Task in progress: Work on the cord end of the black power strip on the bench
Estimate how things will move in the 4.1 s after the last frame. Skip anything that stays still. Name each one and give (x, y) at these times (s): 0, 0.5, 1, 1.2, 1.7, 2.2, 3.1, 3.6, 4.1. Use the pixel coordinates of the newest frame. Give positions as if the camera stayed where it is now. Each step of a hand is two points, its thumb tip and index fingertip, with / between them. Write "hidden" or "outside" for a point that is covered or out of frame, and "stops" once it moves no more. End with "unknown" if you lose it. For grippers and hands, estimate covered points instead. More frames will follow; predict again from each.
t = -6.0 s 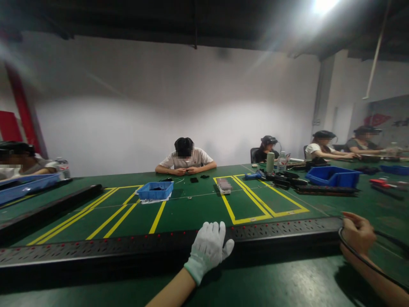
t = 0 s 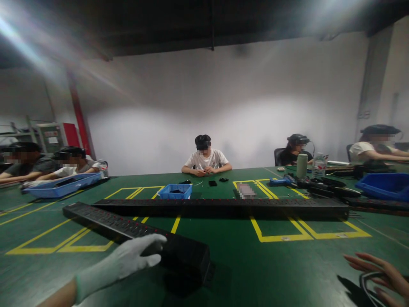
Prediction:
long black power strip: (128, 232) (126, 230) (128, 228) (133, 232) (173, 246) (202, 244) hidden hidden (195, 260)
black power cord with plug: hidden (230, 254) (195, 260) (208, 266) (297, 265) (371, 235) (362, 273) (354, 291) (362, 294)
left hand: (158, 256)/(165, 243) (147, 250)/(156, 225) (147, 247)/(155, 228) (155, 252)/(161, 231) (219, 283)/(206, 241) (304, 266)/(270, 236) unknown

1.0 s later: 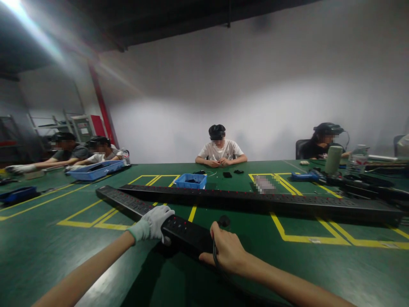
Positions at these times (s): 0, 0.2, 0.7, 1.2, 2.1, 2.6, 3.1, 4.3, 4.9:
long black power strip: (150, 217) (155, 221) (194, 239) (220, 238) hidden hidden (214, 253) (203, 246) (191, 241)
black power cord with plug: (215, 254) (229, 262) (338, 278) outside outside outside outside (295, 262) (291, 270)
left hand: (167, 233)/(174, 216) (175, 239)/(180, 220) (240, 280)/(225, 235) (342, 277)/(296, 238) unknown
right hand: (204, 259)/(214, 239) (218, 265)/(224, 247) (320, 284)/(311, 264) outside/(372, 225) (397, 261)/(371, 265) outside outside/(394, 260) (266, 210)/(263, 216) (288, 256)/(271, 236)

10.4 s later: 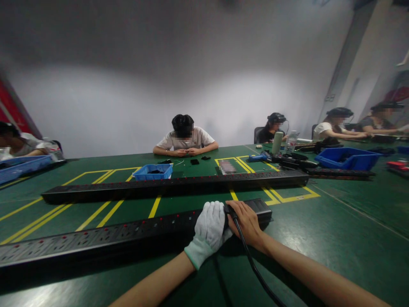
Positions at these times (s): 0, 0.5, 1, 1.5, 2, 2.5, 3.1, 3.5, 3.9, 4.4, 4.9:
black power cord with plug: (241, 235) (241, 237) (239, 239) (238, 238) (237, 234) (237, 231) (235, 229) (235, 230) (234, 229) (238, 235) (237, 230)
left hand: (232, 229)/(224, 207) (231, 227)/(224, 206) (229, 227)/(224, 207) stops

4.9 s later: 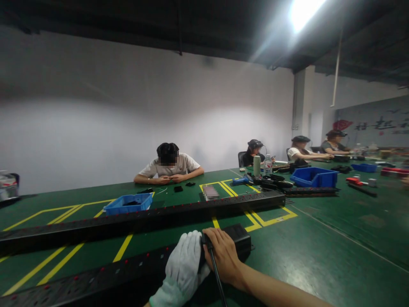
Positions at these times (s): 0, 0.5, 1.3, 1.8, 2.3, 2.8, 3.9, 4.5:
black power cord with plug: (215, 264) (214, 259) (216, 278) stops

